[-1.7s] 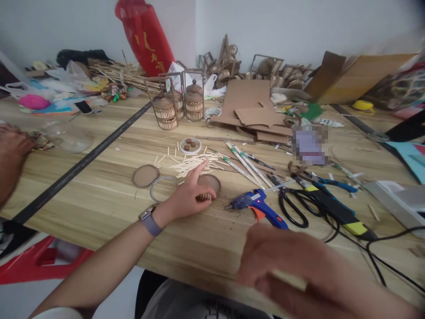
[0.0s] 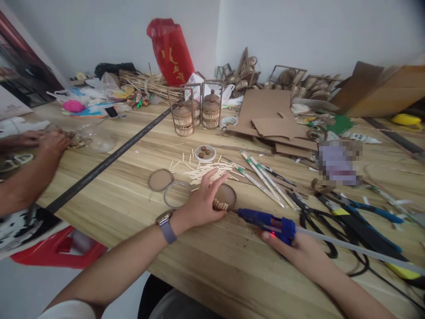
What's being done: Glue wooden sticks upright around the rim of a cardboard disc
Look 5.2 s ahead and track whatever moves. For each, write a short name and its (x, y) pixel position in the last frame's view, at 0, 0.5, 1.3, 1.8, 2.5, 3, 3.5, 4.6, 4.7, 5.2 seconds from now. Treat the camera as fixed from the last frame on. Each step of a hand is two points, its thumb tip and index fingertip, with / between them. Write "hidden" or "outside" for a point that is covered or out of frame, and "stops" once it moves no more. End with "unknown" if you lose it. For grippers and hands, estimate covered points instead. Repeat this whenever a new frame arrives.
blue hot glue gun: (274, 226) (270, 227) (269, 228) (269, 228) (270, 228) (269, 228) (269, 228) (263, 242) stops
right hand: (260, 231)/(257, 232) (258, 233)/(256, 235) (257, 233)/(253, 231) (257, 232)/(253, 231) (258, 231)/(254, 231) (257, 231)/(254, 231) (257, 232)/(254, 230) (267, 216)/(285, 228) (261, 194)/(268, 202) (236, 178)/(232, 173)

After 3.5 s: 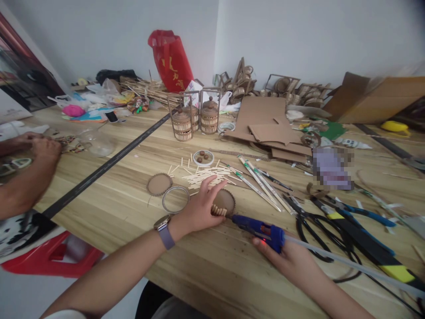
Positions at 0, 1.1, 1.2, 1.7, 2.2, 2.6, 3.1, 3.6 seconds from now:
blue hot glue gun: (265, 232) (258, 245) stops
short wooden stick: hidden hidden hidden hidden (241, 213) (233, 215) stops
right hand: (254, 237)/(251, 235) (264, 220)/(281, 232) (258, 198)/(265, 207) (234, 182)/(229, 178) (241, 216)/(241, 218) (236, 216)/(233, 218) (234, 214)/(233, 218) (234, 212)/(235, 221)

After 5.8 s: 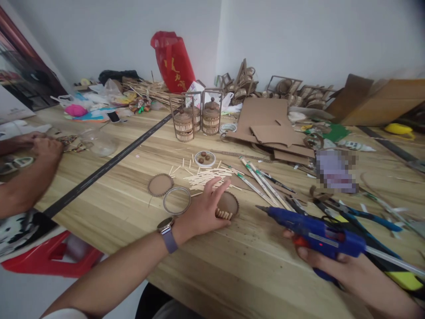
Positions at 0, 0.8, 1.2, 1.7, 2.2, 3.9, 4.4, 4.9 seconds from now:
blue hot glue gun: (317, 235) (289, 235) (281, 238) (275, 238) (273, 239) (285, 232) (273, 237) (273, 237)
right hand: (293, 240)/(287, 236) (272, 240)/(270, 243) (267, 244)/(265, 245) (263, 246)/(261, 236) (261, 245)/(258, 235) (276, 236)/(276, 252) (266, 200)/(272, 207) (241, 185)/(235, 182)

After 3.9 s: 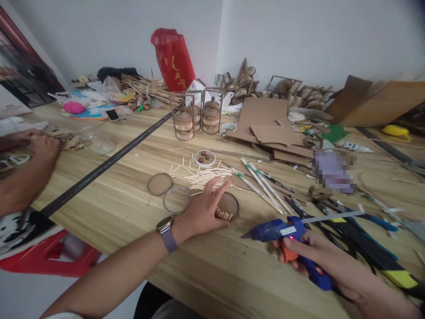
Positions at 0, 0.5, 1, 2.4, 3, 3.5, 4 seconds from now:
blue hot glue gun: (284, 232) (272, 237) (272, 237) (272, 237) (272, 237) (267, 234) (310, 226)
right hand: (275, 236)/(275, 252) (266, 200)/(271, 207) (241, 185)/(234, 182) (235, 217)/(236, 225) (248, 216)/(248, 213) (276, 254)/(284, 253) (287, 235)/(282, 235)

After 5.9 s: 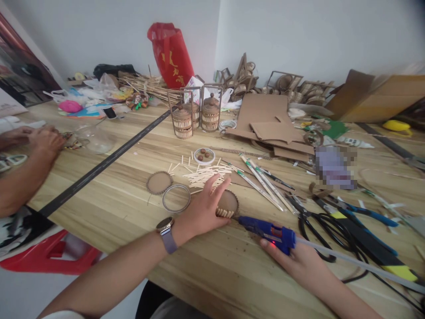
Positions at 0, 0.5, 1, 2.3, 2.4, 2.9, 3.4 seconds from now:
blue hot glue gun: (274, 234) (273, 235) (284, 242) (267, 246) stops
short wooden stick: hidden hidden hidden (246, 209) (244, 215) (235, 215) (234, 215)
right hand: (261, 238)/(256, 237) (260, 238)/(257, 235) (281, 250)/(290, 267) (247, 209)/(245, 210) (246, 216)/(244, 218) (239, 214)/(235, 217) (239, 213)/(238, 220)

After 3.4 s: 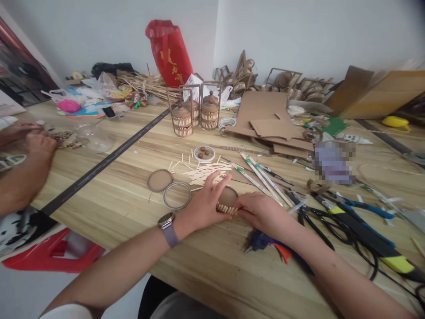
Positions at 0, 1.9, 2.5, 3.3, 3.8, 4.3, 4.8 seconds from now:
blue hot glue gun: (264, 241) (298, 220) (276, 223) (274, 225) (274, 225) (277, 233) (273, 231)
right hand: (239, 209)/(238, 216) (283, 232)/(284, 237) (264, 232)/(264, 237) (261, 231)/(262, 239) (261, 230)/(259, 230) (277, 240)/(287, 258) (229, 179)/(228, 183)

